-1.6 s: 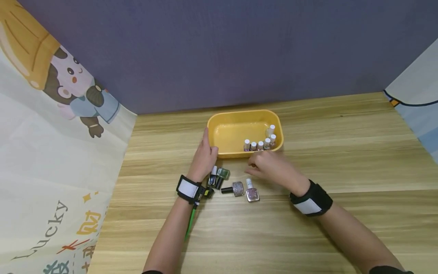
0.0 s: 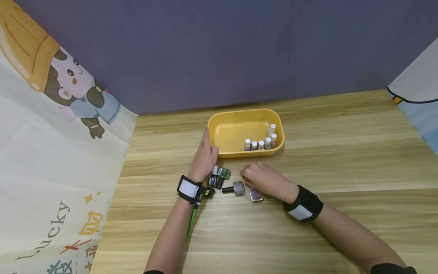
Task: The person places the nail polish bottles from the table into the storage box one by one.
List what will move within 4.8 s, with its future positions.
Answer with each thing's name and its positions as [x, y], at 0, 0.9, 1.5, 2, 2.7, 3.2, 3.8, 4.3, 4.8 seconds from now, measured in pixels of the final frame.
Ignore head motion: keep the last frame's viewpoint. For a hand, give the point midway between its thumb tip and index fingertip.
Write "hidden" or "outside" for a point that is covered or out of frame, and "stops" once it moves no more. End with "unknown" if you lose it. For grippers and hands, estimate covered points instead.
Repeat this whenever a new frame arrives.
pink glitter nail polish with white cap: [255, 195] [260, 193] [262, 193] [265, 191] [262, 183] [261, 176] [256, 170] [255, 164] [257, 157]
right hand: [248, 181] [249, 181] [253, 181] [255, 181] [255, 180] [257, 174] [259, 169] [258, 163] [262, 156]

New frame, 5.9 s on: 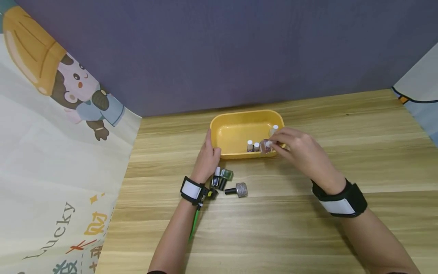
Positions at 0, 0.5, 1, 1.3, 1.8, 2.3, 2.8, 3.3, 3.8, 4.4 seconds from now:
pink glitter nail polish with white cap: [266, 146] [268, 142] [271, 139] [271, 138] [270, 136] stops
right hand: [273, 145] [276, 139] [278, 136] [278, 135] [276, 134] [276, 133] [275, 133] stops

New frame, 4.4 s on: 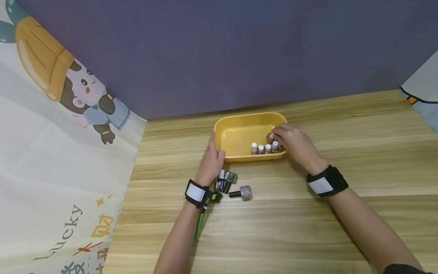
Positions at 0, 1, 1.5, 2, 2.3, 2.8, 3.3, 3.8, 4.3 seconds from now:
right hand: [276, 135] [275, 135] [272, 136] [261, 145] [253, 154] [243, 168] [240, 181] [240, 192] [244, 190]

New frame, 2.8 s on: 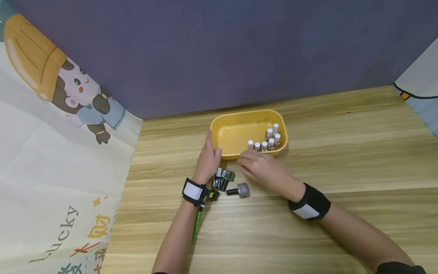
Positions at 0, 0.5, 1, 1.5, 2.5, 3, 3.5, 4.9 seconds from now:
silver glitter nail polish with black cap: [240, 190] [240, 190] [233, 192] [235, 190] [238, 191] [239, 183] [239, 174] [249, 154]
right hand: [240, 166] [237, 179] [237, 190] [241, 188] [246, 188] [247, 184] [246, 174] [252, 156]

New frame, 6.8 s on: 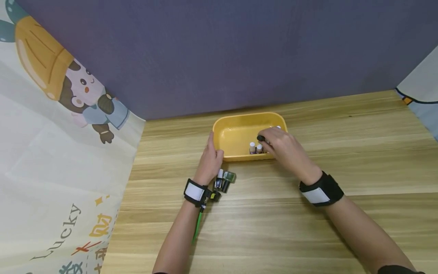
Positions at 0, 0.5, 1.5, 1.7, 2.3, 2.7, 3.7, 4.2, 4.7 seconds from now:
right hand: [262, 140] [262, 138] [263, 138] [264, 138] [264, 137] [265, 136] [261, 138] [250, 144] [243, 150]

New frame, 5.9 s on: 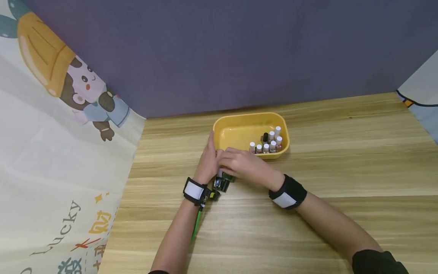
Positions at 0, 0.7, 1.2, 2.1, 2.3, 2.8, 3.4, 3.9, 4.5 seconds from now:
green nail polish with black cap: [228, 180] [225, 188] [224, 189] [225, 191] [225, 190] [228, 185] [232, 177] [233, 168] [233, 164]
right hand: [221, 169] [225, 183] [224, 187] [225, 190] [225, 189] [229, 187] [231, 178] [234, 171] [234, 166]

